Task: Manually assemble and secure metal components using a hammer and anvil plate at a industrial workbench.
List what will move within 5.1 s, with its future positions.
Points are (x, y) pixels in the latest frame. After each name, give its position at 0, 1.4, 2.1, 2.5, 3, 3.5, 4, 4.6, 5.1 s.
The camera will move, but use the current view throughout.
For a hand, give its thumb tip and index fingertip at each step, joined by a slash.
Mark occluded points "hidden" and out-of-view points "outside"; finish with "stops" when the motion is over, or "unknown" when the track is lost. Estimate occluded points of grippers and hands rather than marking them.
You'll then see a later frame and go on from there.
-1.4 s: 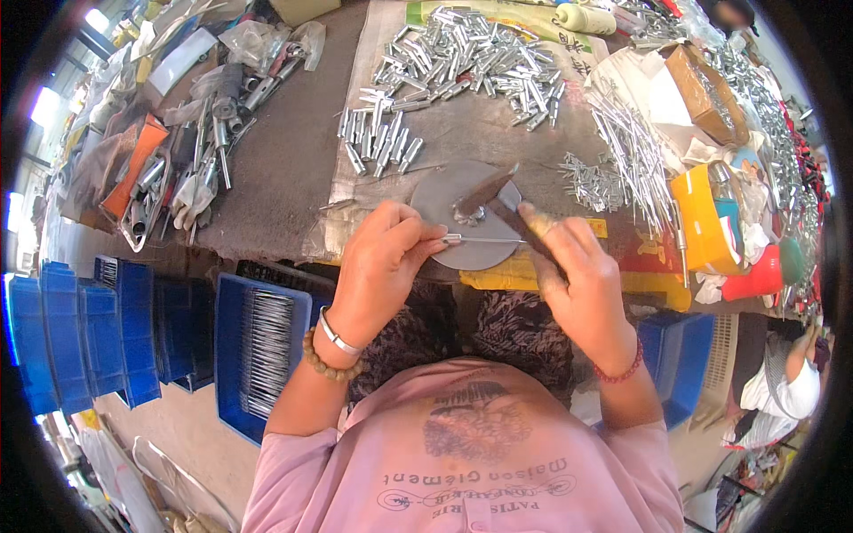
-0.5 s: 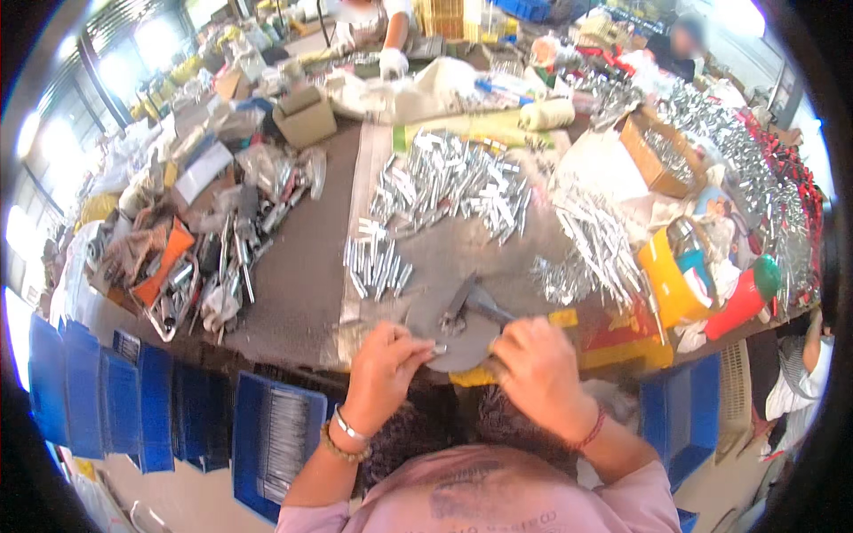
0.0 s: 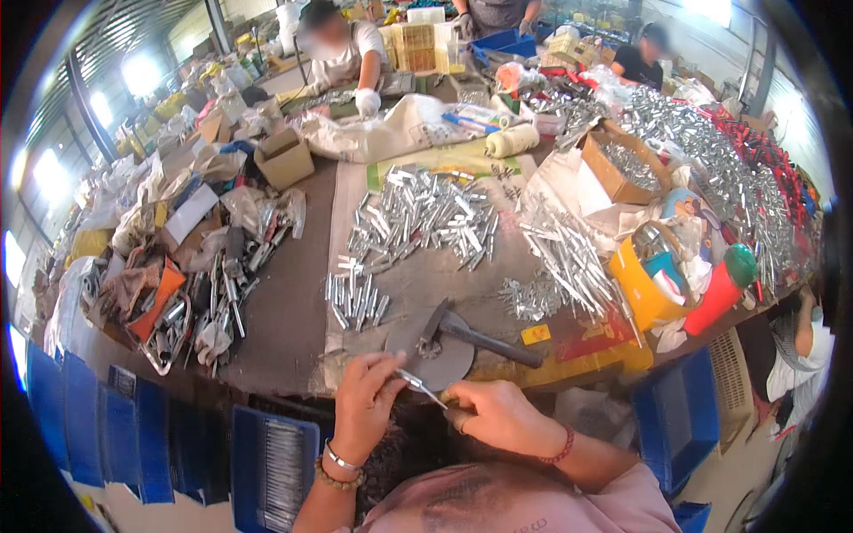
metal socket with attached rod: (418, 385) (285, 431) hidden hidden hidden hidden hidden hidden hidden
short metal socket: hidden hidden hidden hidden (384, 312) (348, 332) (369, 324) (381, 336) (421, 354)
left hand: (401, 384)/(403, 362) (287, 432)/(275, 425) (262, 416)/(255, 422) (292, 321)/(287, 311) (387, 315)/(377, 309) (358, 337)/(352, 332) (366, 335)/(362, 329) (375, 344)/(371, 338) (413, 362)/(410, 352)
right hand: (451, 416)/(448, 398) (496, 360)/(491, 344) (494, 375)/(487, 365) (481, 375)/(471, 364) (455, 389)/(452, 375) (722, 525)/(716, 526) (734, 506)/(709, 507) (572, 283)/(572, 268) (528, 316)/(526, 303)

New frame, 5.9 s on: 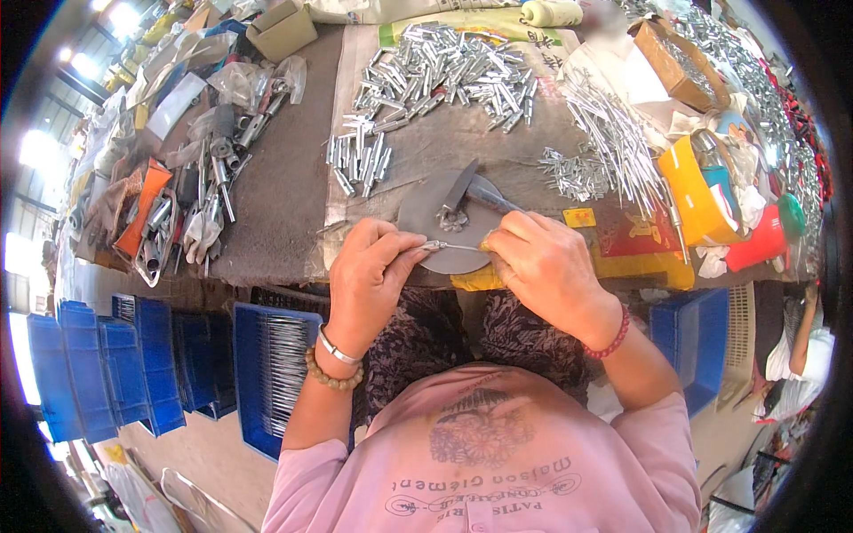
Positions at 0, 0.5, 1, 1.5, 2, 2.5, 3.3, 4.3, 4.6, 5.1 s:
hammer: (488, 197) (488, 197) (488, 197) (488, 197) (488, 197) (488, 197) (488, 197) (488, 197) (491, 210) (480, 238)
right hand: (502, 254)/(500, 252) (503, 251)/(496, 247) (493, 254)/(489, 249) (493, 248)/(489, 243) (589, 215)/(587, 210) (558, 213)/(557, 202) (448, 249)/(448, 240) (486, 244)/(467, 218) (533, 240)/(508, 200) (517, 273)/(484, 244)

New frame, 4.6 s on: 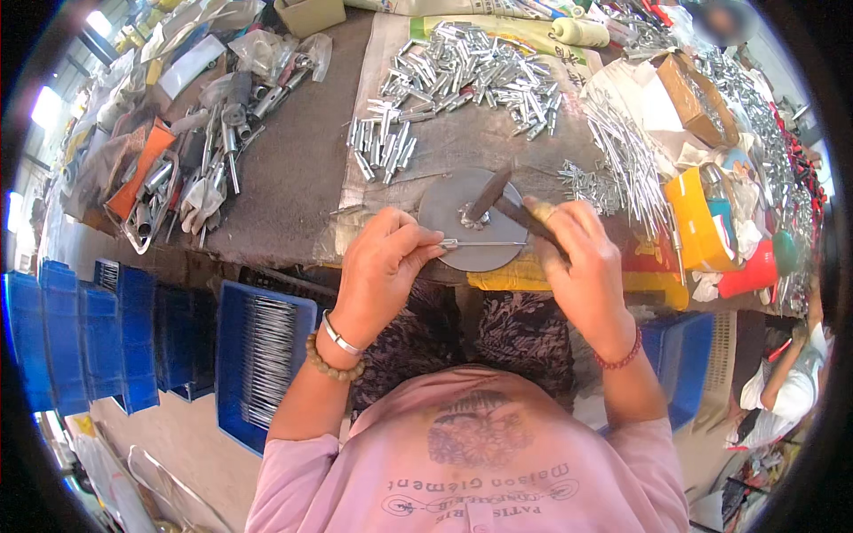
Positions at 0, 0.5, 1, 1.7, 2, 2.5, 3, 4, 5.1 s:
hammer: (512, 212) (502, 238) (503, 231) (475, 241) (527, 225) (477, 233) (554, 201) (500, 185) (525, 182)
short metal socket: (448, 244) (444, 247) (441, 245) (438, 246) (441, 246) (436, 246) (448, 195) (462, 190) (466, 188)
thin metal rod: (490, 244) (476, 243) (477, 241) (494, 238) (482, 241) (478, 244) (476, 191) (502, 179) (496, 180)
left hand: (431, 251)/(433, 236) (428, 255)/(432, 238) (428, 256)/(428, 241) (427, 256)/(430, 239) (427, 258)/(427, 242) (422, 254)/(425, 239) (436, 208)/(432, 196) (452, 198)/(447, 189) (452, 198)/(448, 188)
right hand: (548, 246)/(530, 205) (532, 276)/(507, 243) (535, 268)/(515, 228) (523, 274)/(496, 244) (537, 265)/(516, 226) (528, 277)/(501, 247) (571, 253)/(574, 192) (545, 245)/(518, 190) (556, 234)/(542, 180)

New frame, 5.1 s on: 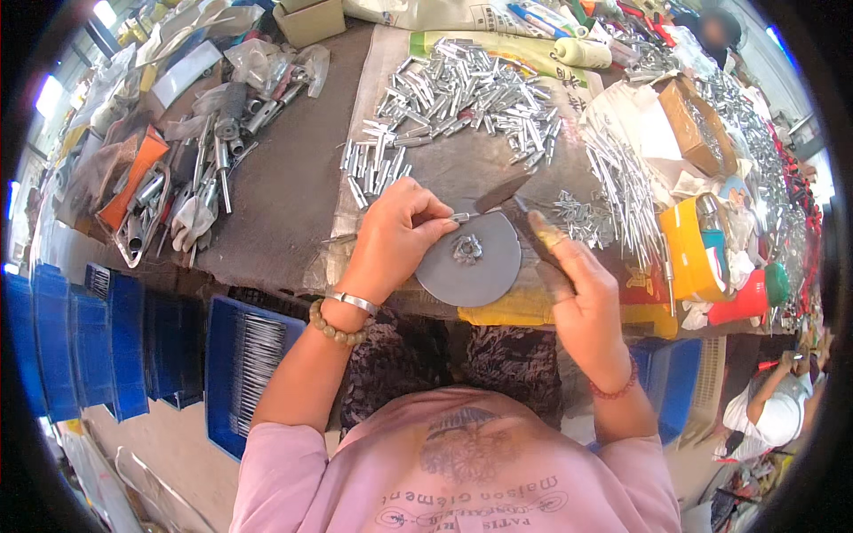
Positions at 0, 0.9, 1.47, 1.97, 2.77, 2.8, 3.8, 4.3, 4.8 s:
hammer: (520, 219) (495, 218) (506, 269) (489, 266) (479, 275) (484, 273) stops
short metal socket: (460, 217) (445, 277) (444, 268) stops
thin metal rod: (490, 211) (475, 284) (481, 266) (472, 265) (487, 261) stops
left hand: (446, 227)/(442, 217) (430, 286)/(430, 271) (424, 279)/(424, 265) stops
right hand: (548, 269)/(537, 218) (505, 296)/(480, 266) (538, 317)/(535, 270) (536, 318)/(507, 283) (531, 333)/(504, 295) (534, 331)/(506, 293) (530, 334)/(505, 293) (534, 331)/(508, 295) (531, 326)/(509, 287)

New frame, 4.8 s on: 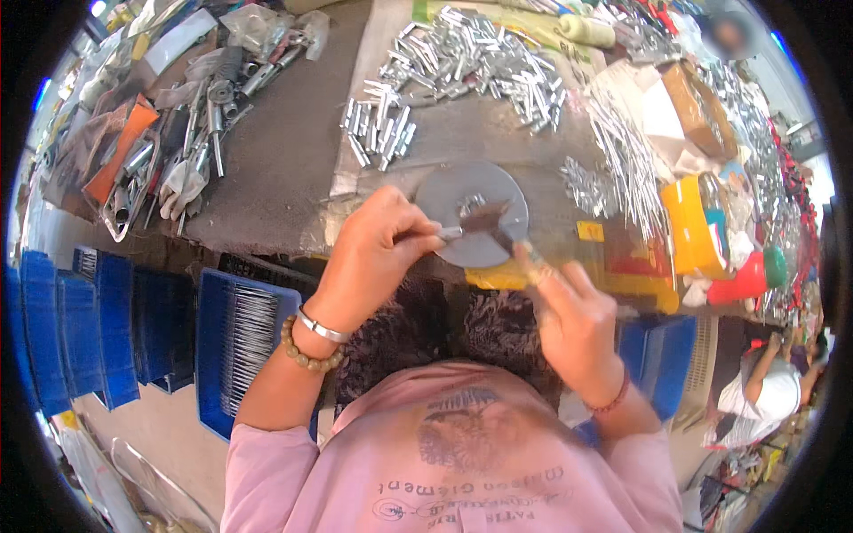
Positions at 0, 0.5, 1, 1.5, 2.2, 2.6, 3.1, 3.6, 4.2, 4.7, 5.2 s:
hammer: (500, 236) (510, 193) (474, 174) (510, 241) (608, 244) (604, 238) (593, 253) (556, 240) (495, 255) (497, 259) (507, 248)
short metal socket: (450, 233) (456, 225) (419, 228) (448, 236) (453, 239) stops
thin metal rod: (493, 227) (487, 224) (449, 220) (494, 226) (499, 241) (496, 236) (499, 246) (496, 230) (497, 230) (488, 238) (498, 229)
left hand: (431, 244)/(430, 229) (426, 241)/(454, 224) (400, 236)/(425, 217) (434, 246)/(431, 235) (435, 250)/(433, 238) (434, 250)/(432, 237) (434, 253)/(433, 238) (431, 250)/(451, 231) (433, 254)/(431, 241) stops
right hand: (541, 294)/(521, 251) (542, 244)/(522, 194) (508, 255)/(506, 199) (541, 301)/(536, 256) (578, 314)/(607, 264) (586, 310)/(601, 262) (568, 325)/(584, 275) (558, 303)/(573, 255) (530, 318)/(512, 271) (527, 324)/(507, 275) (532, 307)/(526, 266)

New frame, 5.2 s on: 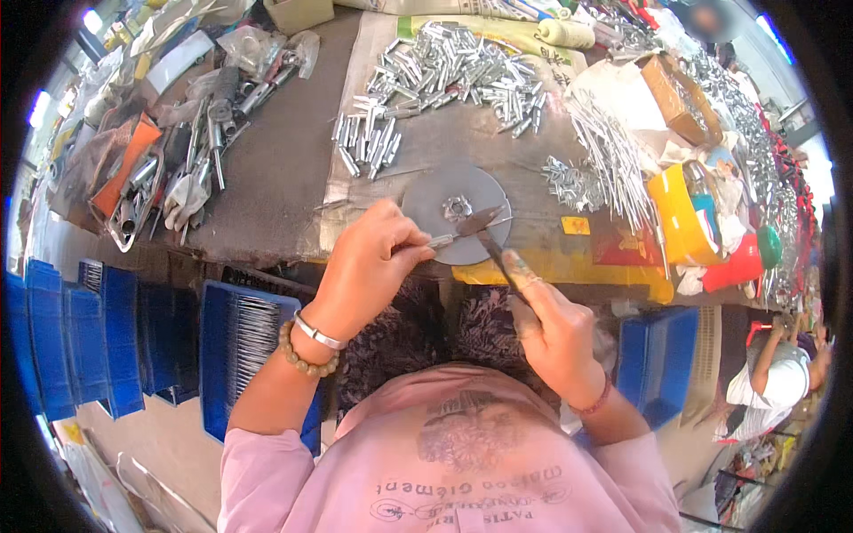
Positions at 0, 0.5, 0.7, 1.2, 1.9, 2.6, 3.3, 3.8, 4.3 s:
hammer: (489, 244) (514, 233) (486, 203) (487, 189) stops
short metal socket: (440, 243) (441, 242) (438, 244) (429, 250) (417, 258) (404, 271) (251, 323) hidden hidden
thin metal rod: (482, 228) (476, 232) (476, 237) (464, 255) (443, 289) (421, 318) hidden hidden hidden
left hand: (421, 254)/(418, 242) (419, 258)/(439, 240) (415, 254)/(428, 238) (406, 257)/(416, 238) (395, 259)/(402, 236) (410, 297)/(381, 263) (257, 319)/(246, 319) (232, 305)/(227, 311) (357, 164)/(349, 151)
right hand: (520, 303)/(510, 262) (531, 292)/(529, 249) (521, 242)/(509, 205) (504, 269)/(501, 242) (457, 310)/(461, 315) (431, 346)/(426, 339) (529, 247)/(523, 229) (514, 263)/(508, 247) (499, 276)/(487, 263)

